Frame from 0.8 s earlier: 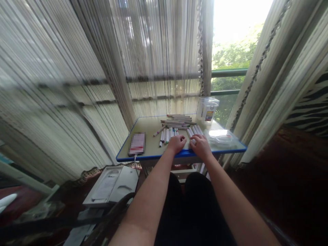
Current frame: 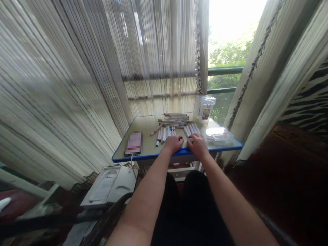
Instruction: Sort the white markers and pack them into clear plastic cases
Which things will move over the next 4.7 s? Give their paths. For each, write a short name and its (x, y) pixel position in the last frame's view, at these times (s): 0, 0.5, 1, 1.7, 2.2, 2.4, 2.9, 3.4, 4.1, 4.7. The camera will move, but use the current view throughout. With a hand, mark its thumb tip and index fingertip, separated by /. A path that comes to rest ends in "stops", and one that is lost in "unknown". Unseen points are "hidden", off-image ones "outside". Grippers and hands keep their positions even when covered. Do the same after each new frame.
clear hinged plastic case: (217, 135) (217, 135) (217, 135) (219, 132) (216, 132) (218, 132) (217, 132) (217, 133) (221, 133) (211, 126)
left hand: (184, 139)/(184, 140) (184, 139)/(184, 141) (195, 128)/(194, 130) (215, 138)/(211, 126) (210, 138)/(210, 131) (211, 136)/(210, 131) (211, 136)/(208, 131) (212, 136)/(209, 132) (212, 130)/(213, 126) (187, 113)/(189, 118)
right hand: (188, 139)/(187, 138) (188, 139)/(187, 138) (210, 128)/(207, 125) (232, 136)/(234, 131) (225, 140)/(233, 132) (227, 142)/(233, 132) (227, 142)/(234, 132) (226, 143)/(236, 132) (225, 143)/(244, 133) unknown

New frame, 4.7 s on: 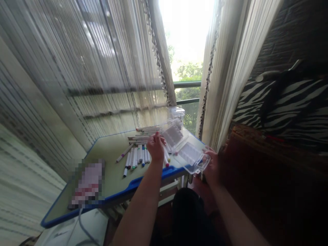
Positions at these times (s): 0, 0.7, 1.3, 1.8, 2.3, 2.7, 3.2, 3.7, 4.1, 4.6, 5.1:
clear hinged plastic case: (183, 146) (131, 167) (135, 169) (154, 155) (172, 151) stops

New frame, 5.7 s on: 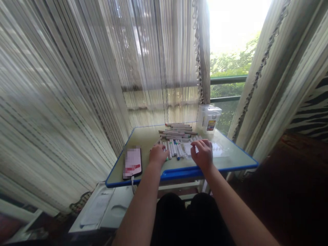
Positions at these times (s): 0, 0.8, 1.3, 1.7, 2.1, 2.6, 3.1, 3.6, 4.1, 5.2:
white marker: hidden hidden hidden hidden hidden (165, 145) (173, 137) (191, 131) (186, 136) (181, 135)
left hand: (167, 150)/(166, 149) (172, 154)/(165, 148) (169, 150)/(166, 146) (169, 151)/(167, 146) (170, 150)/(168, 149) (166, 150)/(162, 143) (173, 137)/(171, 134) (187, 132)/(186, 130) (182, 131)/(182, 130) (178, 123)/(178, 127)
right hand: (194, 146)/(191, 147) (196, 149)/(195, 154) (198, 148)/(195, 151) (198, 147)/(195, 150) (198, 147)/(194, 151) (197, 148)/(194, 151) (197, 147)/(194, 147) (202, 142)/(200, 136) (196, 136)/(191, 133) (192, 147)/(195, 146)

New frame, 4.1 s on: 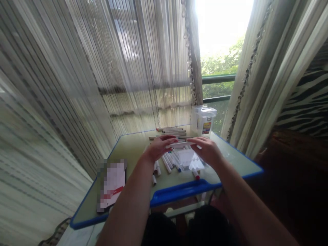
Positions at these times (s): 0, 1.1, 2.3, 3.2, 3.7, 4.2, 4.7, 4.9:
clear hinged plastic case: (196, 157) (196, 157) (194, 155) (193, 155) (191, 156) (193, 152) stops
white marker: (180, 144) (175, 143) (183, 146) (185, 140) (185, 145) (178, 152) (180, 154) (181, 152)
left hand: (175, 139)/(176, 137) (169, 129)/(170, 134) (175, 135)/(177, 137) (179, 138)/(178, 142) (178, 141)/(179, 143) (175, 139)/(179, 141) (179, 139)/(180, 141) (179, 138)/(180, 140)
right hand: (192, 143)/(186, 140) (189, 157)/(191, 155) (193, 151)/(189, 150) (193, 148)/(192, 149) (192, 149)/(189, 146) (184, 163)/(183, 162) (186, 161)/(182, 156) (187, 158)/(184, 156)

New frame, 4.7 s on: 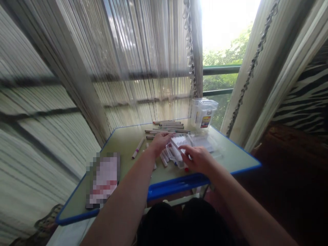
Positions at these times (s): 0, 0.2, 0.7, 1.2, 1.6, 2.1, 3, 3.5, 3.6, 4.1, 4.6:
left hand: (176, 133)/(177, 135) (176, 132)/(177, 135) (172, 131)/(176, 135) (175, 133)/(177, 136) (178, 137)/(177, 135) (177, 138)/(177, 137) (174, 134)/(175, 134) (161, 136)/(162, 136) (161, 138)/(159, 138) (154, 139)/(153, 139) (157, 143)/(156, 143)
right hand: (182, 156)/(179, 151) (184, 153)/(181, 151) (182, 156)/(178, 154) (185, 160)/(177, 155) (182, 158)/(176, 154) (182, 159)/(176, 155) (182, 162)/(183, 160) (182, 156)/(188, 161) (183, 156)/(189, 161) (185, 154)/(191, 161) (184, 155)/(188, 160)

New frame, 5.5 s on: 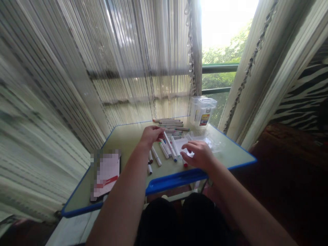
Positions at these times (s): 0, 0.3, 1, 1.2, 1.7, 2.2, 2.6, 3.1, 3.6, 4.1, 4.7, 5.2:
white marker: (170, 143) (175, 140) (175, 134) (176, 135) (176, 138) (175, 144) (178, 140) (178, 140) (177, 145) (177, 145) (180, 147) (179, 147)
left hand: (165, 129)/(164, 131) (168, 129)/(167, 130) (171, 129)/(171, 126) (172, 130)/(173, 128) (174, 131)/(175, 132) (174, 130)/(173, 130) (172, 133)/(172, 133) (170, 137)/(172, 134) (169, 138)/(171, 136) (170, 138)/(172, 136) (175, 139)/(180, 140) (175, 139)/(179, 140)
right hand: (182, 153)/(183, 152) (182, 153)/(179, 146) (186, 147)/(180, 143) (185, 148)/(180, 142) (183, 152)/(178, 149) (186, 148)/(181, 149) (188, 143)/(186, 144) (187, 145)/(185, 149) (180, 154)/(182, 155) stops

